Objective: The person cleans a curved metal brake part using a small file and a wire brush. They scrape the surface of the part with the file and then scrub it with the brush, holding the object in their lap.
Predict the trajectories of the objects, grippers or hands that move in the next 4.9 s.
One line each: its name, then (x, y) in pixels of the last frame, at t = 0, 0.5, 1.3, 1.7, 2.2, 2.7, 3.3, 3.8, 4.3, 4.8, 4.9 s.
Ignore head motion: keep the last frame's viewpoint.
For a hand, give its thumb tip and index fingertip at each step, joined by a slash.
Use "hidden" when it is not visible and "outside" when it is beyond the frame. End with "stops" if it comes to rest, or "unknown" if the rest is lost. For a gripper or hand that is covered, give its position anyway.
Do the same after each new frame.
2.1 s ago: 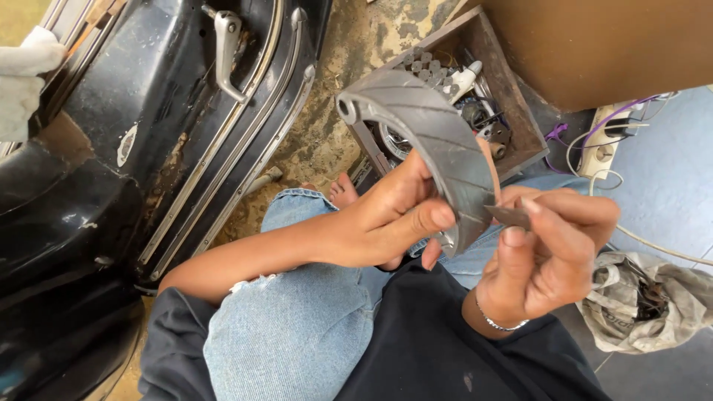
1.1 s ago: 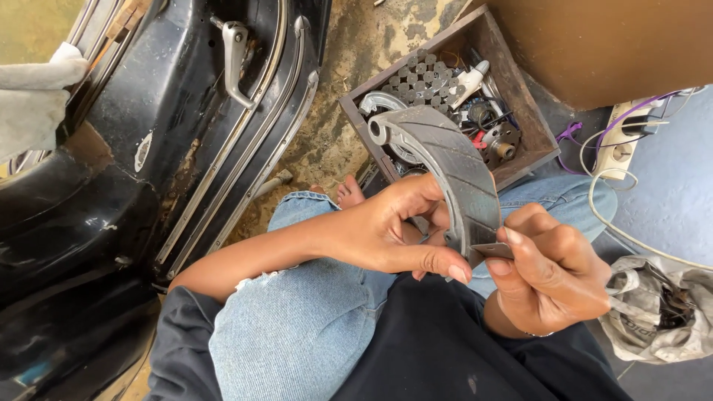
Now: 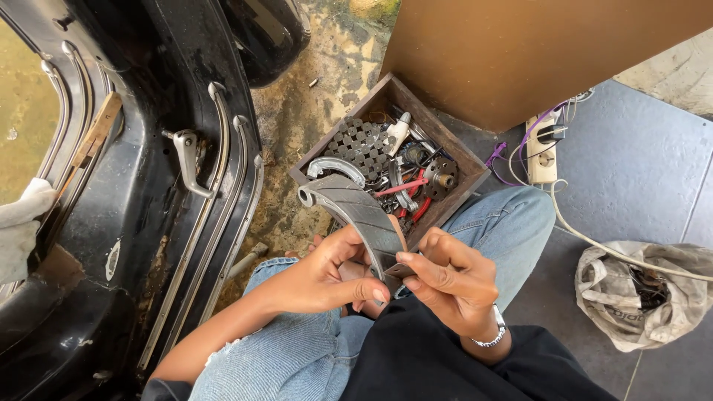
curved metal brake shoe: (363, 216) (362, 215) (363, 214) (377, 213) (378, 215) (377, 211) (376, 209) (355, 210) (344, 221) (352, 218) (350, 218)
small flat metal file: (399, 270) (397, 273) (396, 273) (412, 280) (412, 312) (413, 312) (418, 310) (416, 294) (405, 295) (413, 289) (416, 293)
left hand: (381, 297)/(393, 250) (377, 296)/(394, 244) (379, 298)/(396, 250) (385, 308)/(408, 255) (378, 316)/(383, 275) (379, 318)/(380, 275) (385, 317)/(377, 276) (380, 308)/(393, 239) (380, 302)/(375, 265) (385, 304)/(387, 234) (380, 307)/(384, 258)
right hand: (403, 281)/(401, 258) (401, 282)/(399, 260) (402, 284)/(401, 262) (414, 295)/(421, 272) (413, 302)/(417, 309) (413, 301)/(418, 312) (420, 303)/(426, 308) (410, 291)/(421, 285) (411, 284)/(412, 290) (420, 282)/(421, 285) (424, 287)/(425, 290)

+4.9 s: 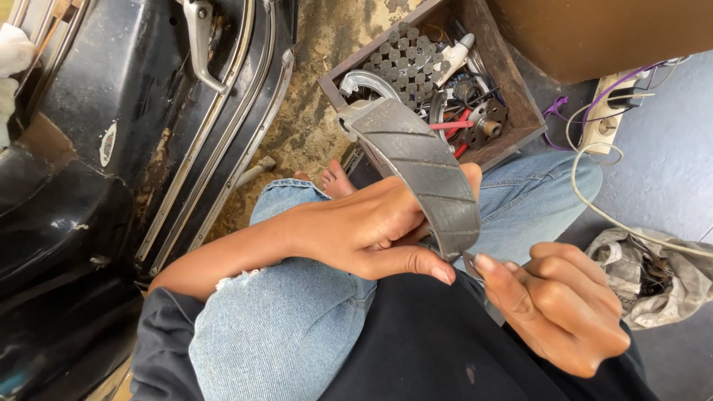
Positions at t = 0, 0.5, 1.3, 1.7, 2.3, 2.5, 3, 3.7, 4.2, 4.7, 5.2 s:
small flat metal file: (471, 265) (473, 278) (474, 293) (469, 288) (466, 285) (463, 285) (462, 274) (470, 258) (447, 257) (442, 253) (441, 250)
left hand: (440, 280)/(456, 224) (439, 290)/(465, 238) (440, 296)/(462, 248) (440, 298)/(469, 242) (438, 295)/(458, 248) (438, 295)/(458, 248) (435, 285)/(456, 228) (433, 282)/(473, 191) (421, 273)/(434, 232) (423, 270)/(443, 220) (420, 268)/(441, 224)
right hand: (479, 260)/(487, 267) (475, 267)/(482, 280) (469, 279)/(478, 289) (470, 278)/(476, 288) (467, 273)/(476, 283) (470, 265)/(472, 279) (475, 251)/(482, 270) (479, 254)/(496, 263) (456, 247)/(462, 252) (455, 248)/(455, 247) (449, 245)/(454, 245)

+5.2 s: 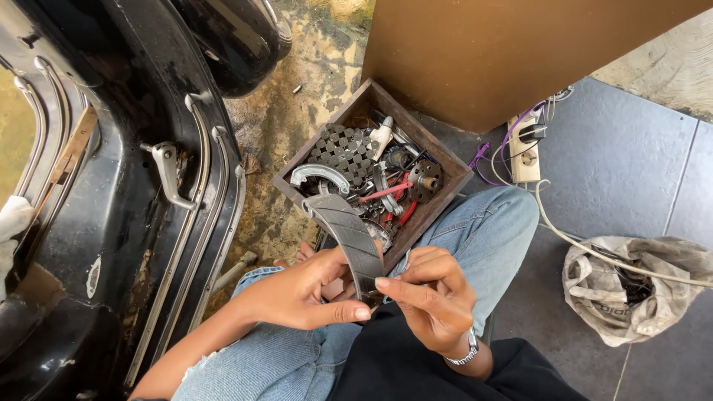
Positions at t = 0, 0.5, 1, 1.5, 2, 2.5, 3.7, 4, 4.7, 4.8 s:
curved metal brake shoe: (350, 234) (350, 231) (346, 230) (347, 227) (343, 227) (329, 216) (322, 227) (318, 230) (322, 221) (322, 221)
small flat metal file: (374, 293) (376, 293) (375, 292) (383, 277) (374, 285) (375, 275) (376, 306) (381, 300) (392, 290) (392, 289)
left hand: (361, 313)/(376, 272) (361, 314)/(376, 272) (359, 314)/(380, 258) (361, 310)/(381, 254) (360, 317)/(370, 272) (357, 301)/(357, 265) (355, 313)/(364, 247) (354, 304)/(355, 238) (348, 294)/(342, 273) (349, 291)/(345, 269)
right hand: (383, 287)/(381, 285) (383, 287)/(383, 285) (382, 286)/(381, 282) (390, 273)/(395, 267) (384, 277)/(384, 278) (387, 264)/(379, 269) (358, 305)/(391, 300) (371, 303)/(395, 299) (384, 286)/(398, 280) (383, 284)/(399, 278)

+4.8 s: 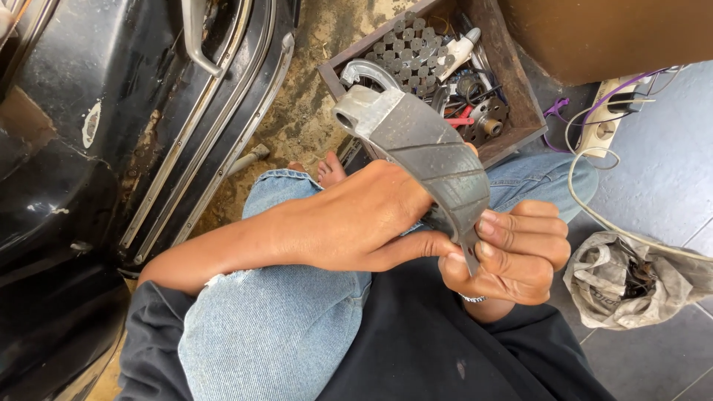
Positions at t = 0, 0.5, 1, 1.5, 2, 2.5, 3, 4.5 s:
curved metal brake shoe: (431, 153) (446, 152) (442, 148) (433, 138) (435, 130) (432, 122) (428, 121) (446, 119)
small flat metal file: (470, 253) (483, 267) (486, 262) (487, 243) (494, 232) (483, 219) (479, 206) (455, 104)
left hand: (447, 253)/(440, 221) (461, 267)/(472, 215) (453, 269)/(451, 226) (456, 257)/(446, 218) (460, 248)/(456, 206) (461, 251)/(449, 196) (460, 244)/(440, 195) (450, 217)/(473, 164)
right hand: (456, 243)/(486, 246) (460, 260)/(506, 261) (472, 265)/(507, 264) (479, 239)/(501, 251) (478, 224)/(509, 240) (466, 218)/(497, 223) (472, 198)/(489, 206) (445, 107)/(458, 96)

